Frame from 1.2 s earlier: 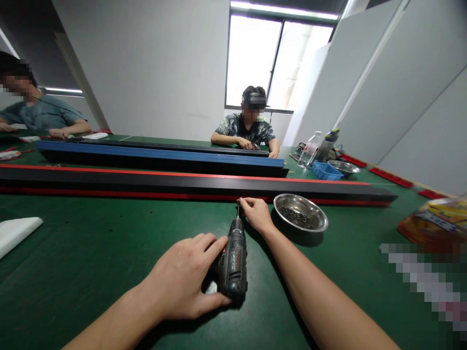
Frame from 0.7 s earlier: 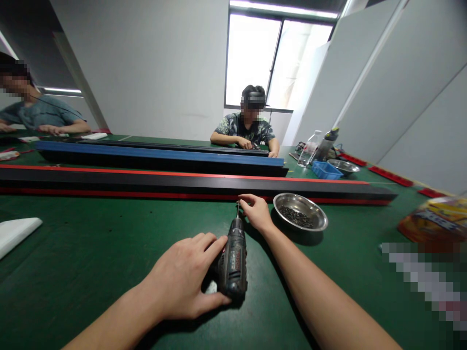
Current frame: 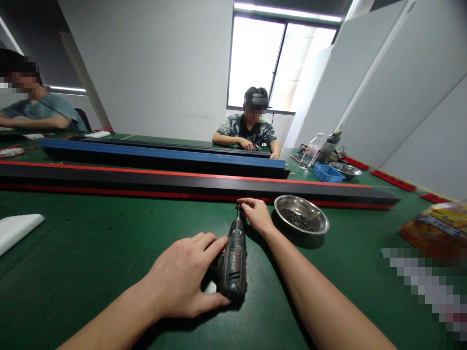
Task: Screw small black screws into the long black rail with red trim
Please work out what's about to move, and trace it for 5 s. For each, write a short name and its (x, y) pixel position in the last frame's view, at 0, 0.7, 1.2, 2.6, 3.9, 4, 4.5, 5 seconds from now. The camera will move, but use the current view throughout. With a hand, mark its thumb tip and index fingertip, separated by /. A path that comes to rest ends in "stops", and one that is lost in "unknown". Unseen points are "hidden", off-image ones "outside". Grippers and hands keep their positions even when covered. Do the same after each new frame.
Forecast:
black cordless screwdriver: (234, 261) (234, 247) (232, 246) (235, 260) stops
small black screw: hidden hidden hidden hidden (247, 192) (241, 195) (237, 202) (236, 202)
left hand: (225, 299)/(229, 243) (230, 279)/(227, 233) (228, 277)/(225, 232) (228, 296)/(230, 242) stops
right hand: (243, 205)/(237, 201) (245, 203)/(240, 200) (244, 204)/(238, 201) (296, 210)/(292, 212) (248, 192)/(245, 197) (242, 195)/(239, 198) (238, 200)/(235, 204) (237, 200)/(233, 206)

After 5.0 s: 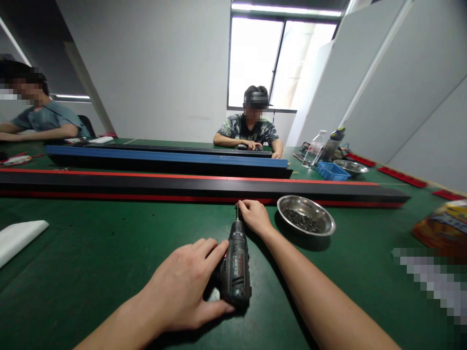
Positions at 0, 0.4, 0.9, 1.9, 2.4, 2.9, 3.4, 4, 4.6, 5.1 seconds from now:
black cordless screwdriver: (236, 265) (237, 265) (237, 257) (234, 250) (237, 262) stops
small black screw: hidden hidden hidden hidden hidden hidden (265, 192) (244, 198) (238, 204) (237, 205)
left hand: (229, 304)/(231, 247) (230, 306)/(232, 247) (231, 292)/(229, 241) (228, 284)/(228, 237) (230, 302)/(230, 245) (230, 301)/(230, 245) (229, 301)/(230, 245) (231, 307)/(232, 248) stops
right hand: (239, 202)/(235, 208) (241, 199)/(236, 207) (242, 201)/(237, 203) (285, 200)/(296, 211) (292, 214)/(290, 215) (294, 207)/(292, 207) (268, 194)/(267, 196) (244, 198)/(242, 202) (240, 203)/(236, 205) (240, 205)/(236, 207)

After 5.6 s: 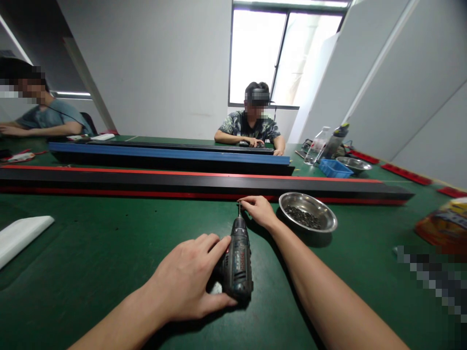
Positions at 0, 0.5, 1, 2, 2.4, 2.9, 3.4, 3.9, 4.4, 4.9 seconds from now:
black cordless screwdriver: (239, 259) (238, 259) (237, 244) (238, 255) (238, 260) (239, 259) (239, 262) stops
small black screw: hidden hidden hidden hidden hidden hidden (271, 189) (240, 198) stops
left hand: (233, 300)/(233, 242) (233, 298)/(232, 241) (233, 279)/(230, 230) (232, 293)/(232, 239) (232, 296)/(232, 241) (231, 296)/(232, 241) (232, 301)/(233, 243) stops
right hand: (243, 202)/(237, 203) (241, 199)/(238, 200) (242, 201)/(238, 201) (250, 194)/(245, 198) (289, 190)/(296, 200) (300, 219)/(300, 217) (272, 190)/(271, 193) (241, 196)/(238, 198) (240, 199)/(238, 202) (241, 197)/(238, 205)

